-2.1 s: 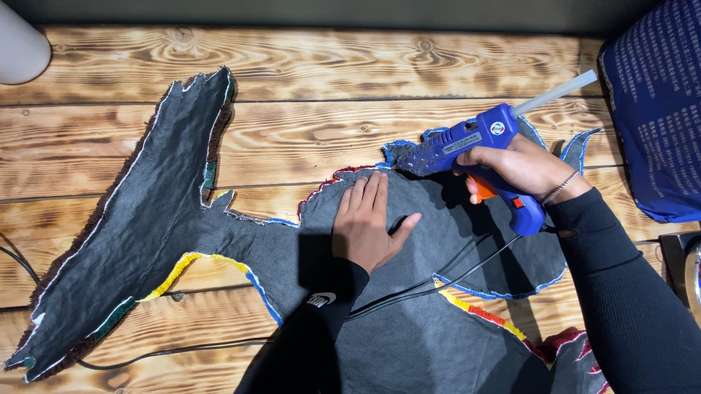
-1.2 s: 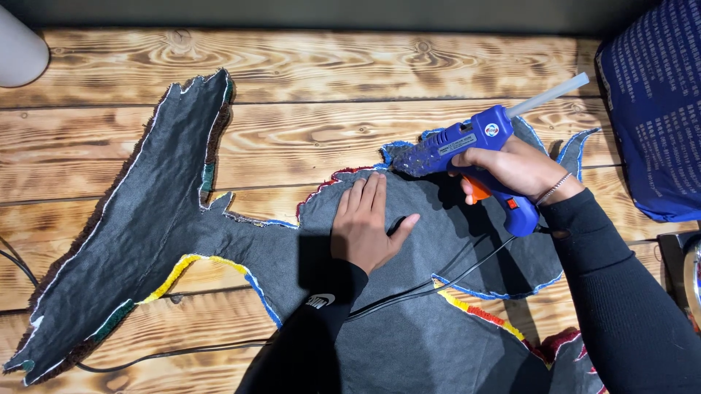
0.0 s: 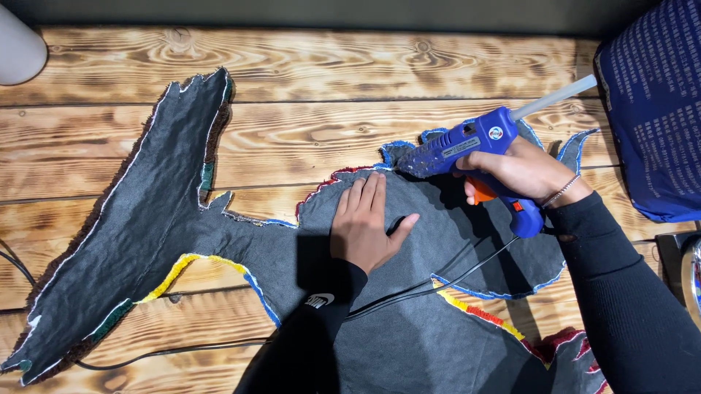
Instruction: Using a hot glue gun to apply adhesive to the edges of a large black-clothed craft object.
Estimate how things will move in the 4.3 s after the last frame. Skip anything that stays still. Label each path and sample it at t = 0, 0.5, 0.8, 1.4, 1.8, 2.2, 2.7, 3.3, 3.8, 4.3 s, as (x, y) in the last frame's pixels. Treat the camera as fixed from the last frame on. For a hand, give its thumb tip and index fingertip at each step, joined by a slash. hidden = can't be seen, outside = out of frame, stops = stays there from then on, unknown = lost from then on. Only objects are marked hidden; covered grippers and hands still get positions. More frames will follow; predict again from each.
blue hot glue gun: (467, 152) (465, 155) (464, 156) (467, 157) (464, 158) (464, 158) (466, 160) (467, 160) (475, 157) (480, 163)
right hand: (465, 161)/(459, 175) (459, 166)/(458, 176) (460, 167)/(456, 171) (462, 168)/(459, 170) (459, 169)/(459, 174) (459, 170)/(461, 176) (462, 170)/(461, 174) (462, 172)/(460, 174) (477, 164)/(467, 172) (480, 171)/(468, 180)

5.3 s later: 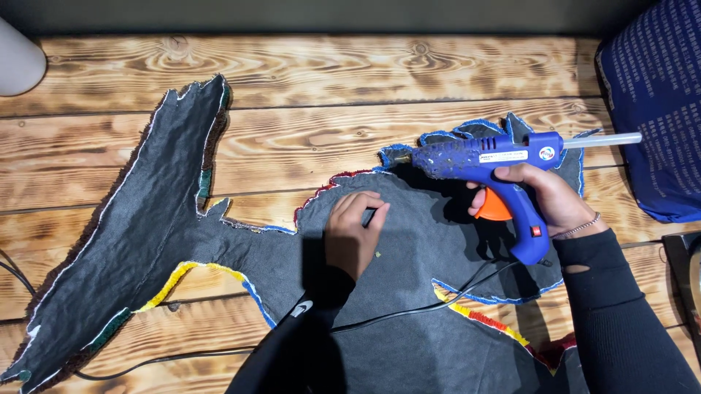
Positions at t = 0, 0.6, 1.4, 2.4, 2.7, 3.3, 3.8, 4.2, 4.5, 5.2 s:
blue hot glue gun: (499, 164) (519, 165) (521, 255) (532, 278) (540, 298) outside outside outside outside outside
left hand: (388, 207)/(377, 206) (371, 177)/(359, 184) (369, 252)/(368, 250) (380, 224)/(371, 218) (396, 229)/(392, 221) (386, 300)/(382, 296) (395, 323)/(402, 317) (408, 345)/(416, 330) (391, 337)/(394, 327) (399, 362)/(396, 348)
right hand: (501, 173)/(474, 187) (522, 173)/(491, 179) (529, 264)/(494, 270) (544, 290)/(505, 287) (554, 310)/(512, 299) outside outside outside outside outside

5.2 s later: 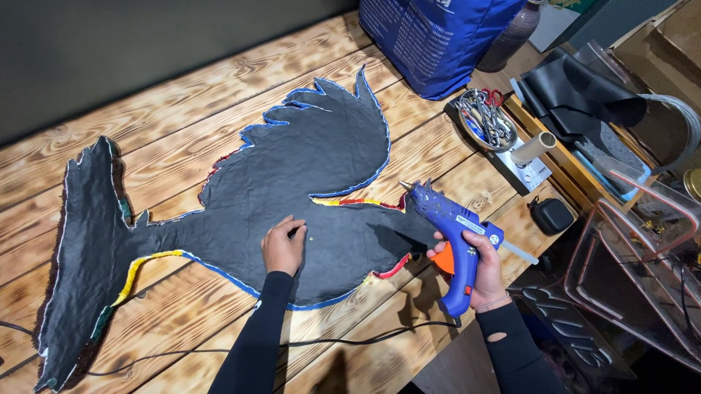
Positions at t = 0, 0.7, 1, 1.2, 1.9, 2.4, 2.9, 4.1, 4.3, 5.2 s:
blue hot glue gun: (458, 228) (473, 143) (460, 127) (450, 124) (443, 126) (445, 128) (439, 130) (435, 124) stops
left hand: (304, 226)/(301, 222) (368, 243)/(368, 274) (318, 222)/(317, 235) (328, 187)/(324, 190) (380, 138)/(379, 126) (385, 134)/(382, 118) stops
right hand: (468, 232)/(438, 234) (486, 151)/(455, 157) (469, 128)/(443, 134) (459, 126)/(436, 133) (449, 128)/(429, 136) (450, 131)/(432, 140) (440, 135)/(429, 142) (436, 129)/(428, 138) stops

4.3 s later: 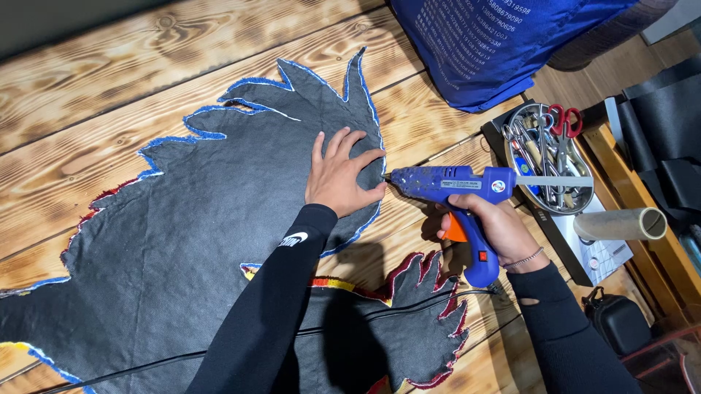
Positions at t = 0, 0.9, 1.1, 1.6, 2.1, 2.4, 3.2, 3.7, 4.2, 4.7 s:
right hand: (457, 199)/(443, 205) (456, 194)/(442, 203) (460, 198)/(446, 206) (466, 192)/(449, 200) (460, 194)/(445, 202) (459, 188)/(446, 195) (459, 189)/(448, 198) (457, 186)/(444, 195) stops

